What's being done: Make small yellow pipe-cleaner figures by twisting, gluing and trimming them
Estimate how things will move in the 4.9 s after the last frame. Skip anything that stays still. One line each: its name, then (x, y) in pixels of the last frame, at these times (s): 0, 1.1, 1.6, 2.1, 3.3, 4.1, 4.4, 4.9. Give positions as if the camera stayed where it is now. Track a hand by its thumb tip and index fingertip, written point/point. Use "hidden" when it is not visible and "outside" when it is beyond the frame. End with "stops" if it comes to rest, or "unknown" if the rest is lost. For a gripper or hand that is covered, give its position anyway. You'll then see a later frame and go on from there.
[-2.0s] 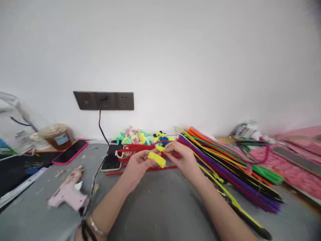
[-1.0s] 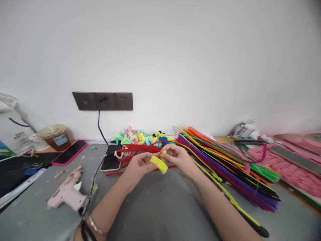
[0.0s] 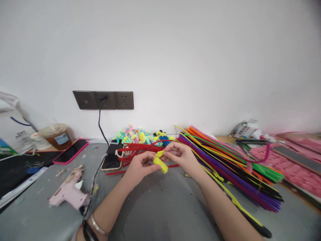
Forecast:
thick folded yellow pipe-cleaner bundle: (161, 165) (160, 162) (162, 165) (162, 166) (159, 160) (155, 157) (163, 175) (161, 180)
thin bent yellow pipe cleaner: (160, 154) (160, 154) (161, 156) (161, 157) (172, 147) (171, 155) stops
left hand: (162, 167)/(158, 163) (162, 163)/(158, 159) (163, 166)/(160, 162) (163, 167)/(160, 162) (160, 163)/(155, 157) (154, 155)/(153, 149) (164, 177)/(164, 169) (157, 183)/(158, 177)
right hand: (163, 153)/(166, 153) (163, 153)/(167, 155) (163, 156)/(161, 155) (163, 156)/(163, 155) (173, 142)/(176, 146) (168, 149)/(166, 150) stops

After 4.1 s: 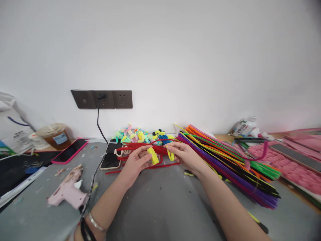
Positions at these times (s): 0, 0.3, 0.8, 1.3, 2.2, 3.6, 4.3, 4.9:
thick folded yellow pipe-cleaner bundle: (153, 156) (162, 174) (160, 179) stops
thin bent yellow pipe cleaner: (170, 153) (171, 154) (170, 155) (169, 156) (159, 158) (152, 155) (153, 153) (160, 154)
left hand: (153, 154)/(152, 148) (163, 175)/(163, 168) (156, 182)/(157, 176) (158, 186)/(159, 171) (160, 162)/(157, 164) (150, 150)/(147, 154) (151, 152)/(147, 152) (157, 159)/(151, 160)
right hand: (166, 147)/(165, 149) (167, 147)/(167, 149) (166, 148)/(166, 150) (165, 149)/(165, 150) (158, 154)/(161, 158) (157, 153)/(160, 157) (155, 155)/(158, 156) (160, 155)/(159, 148)

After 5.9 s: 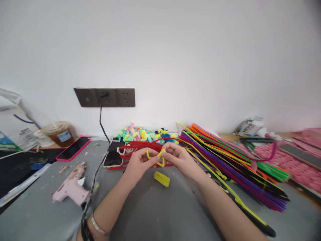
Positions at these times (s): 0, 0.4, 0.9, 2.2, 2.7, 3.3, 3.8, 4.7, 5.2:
left hand: (162, 157)/(158, 156) (159, 157)/(158, 158) (157, 155)/(155, 158) (163, 160)/(157, 165) (160, 155)/(157, 157) (154, 149)/(152, 152) (159, 157)/(153, 157) (159, 159)/(151, 161) (157, 153)/(152, 156)
right hand: (160, 153)/(164, 154) (162, 153)/(161, 152) (164, 150)/(164, 153) (161, 157)/(163, 161) (160, 154)/(161, 157) (164, 149)/(166, 152) (165, 153)/(165, 156) (166, 152)/(166, 158) (161, 158)/(163, 161)

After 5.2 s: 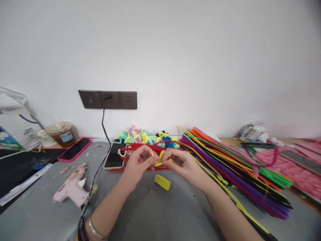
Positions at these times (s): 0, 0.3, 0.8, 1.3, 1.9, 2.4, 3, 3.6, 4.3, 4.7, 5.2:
thin bent yellow pipe cleaner: (160, 159) (163, 158) (166, 157) (166, 157) (167, 158) (165, 165) (162, 164) (162, 167) (171, 173) (175, 165) (176, 170)
left hand: (158, 156)/(153, 159) (163, 164)/(156, 165) (164, 160)/(159, 162) (164, 159)/(162, 165) (160, 154)/(156, 163) (165, 162)/(165, 161) (159, 158)/(168, 156) (162, 159)/(166, 150) (164, 160)/(164, 166) (169, 167)/(169, 175) (167, 167)/(167, 174)
right hand: (162, 161)/(164, 164) (159, 161)/(162, 168) (161, 159)/(161, 158) (166, 155)/(175, 154) (168, 158)/(174, 152) (171, 153)/(172, 152) (168, 154)/(168, 153) (173, 149)/(171, 150) (170, 156)/(168, 160) (171, 154)/(171, 159) (169, 156)/(168, 161)

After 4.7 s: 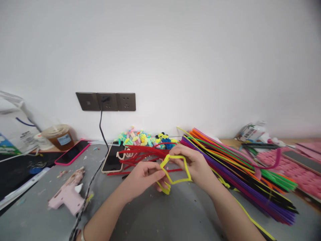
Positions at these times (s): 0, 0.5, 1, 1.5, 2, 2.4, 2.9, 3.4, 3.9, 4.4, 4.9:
thin bent yellow pipe cleaner: (175, 169) (176, 174) (158, 152) (162, 156) (176, 153) (173, 153) (163, 149) (156, 151) (159, 154) (168, 153) (170, 151)
left hand: (168, 171)/(168, 179) (167, 171)/(166, 178) (156, 154)/(155, 161) (152, 154)/(152, 158) (174, 175)/(161, 183) (175, 178)/(162, 184) (172, 174)/(161, 183) (161, 168)/(159, 174) (164, 169)/(166, 170) (165, 164)/(169, 176) (168, 170)/(171, 182)
right hand: (170, 157)/(170, 162) (168, 160)/(167, 164) (162, 170)/(163, 173) (160, 174)/(160, 179) (175, 158)/(175, 161) (171, 156)/(169, 158) (171, 167)/(171, 164) (162, 157)/(165, 159) (162, 156)/(167, 158) (163, 159)/(163, 160) (165, 160)/(165, 159)

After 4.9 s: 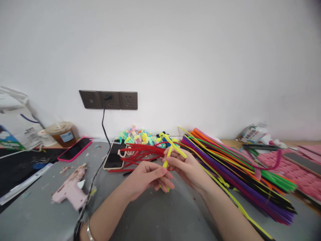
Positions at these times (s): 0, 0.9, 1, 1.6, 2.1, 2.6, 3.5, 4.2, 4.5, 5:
thin bent yellow pipe cleaner: (171, 149) (160, 168) (158, 169) (163, 154) (160, 162) (162, 164) (165, 153) (167, 158) (167, 163) (163, 157)
left hand: (169, 168)/(171, 180) (160, 156)/(160, 155) (160, 156)/(159, 154) (162, 161)/(164, 164) (171, 178)/(169, 184) (153, 152)/(155, 153) (160, 159)/(158, 163) (164, 166)/(162, 155) (170, 177)/(161, 158) (170, 172)/(164, 166)
right hand: (166, 158)/(166, 157) (162, 165)/(155, 169) (161, 165)/(154, 169) (165, 161)/(166, 164) (165, 167)/(165, 167) (166, 160)/(167, 163) (169, 157)/(172, 160) (168, 158)/(171, 162) (167, 165)/(169, 168) (165, 162)/(170, 162)

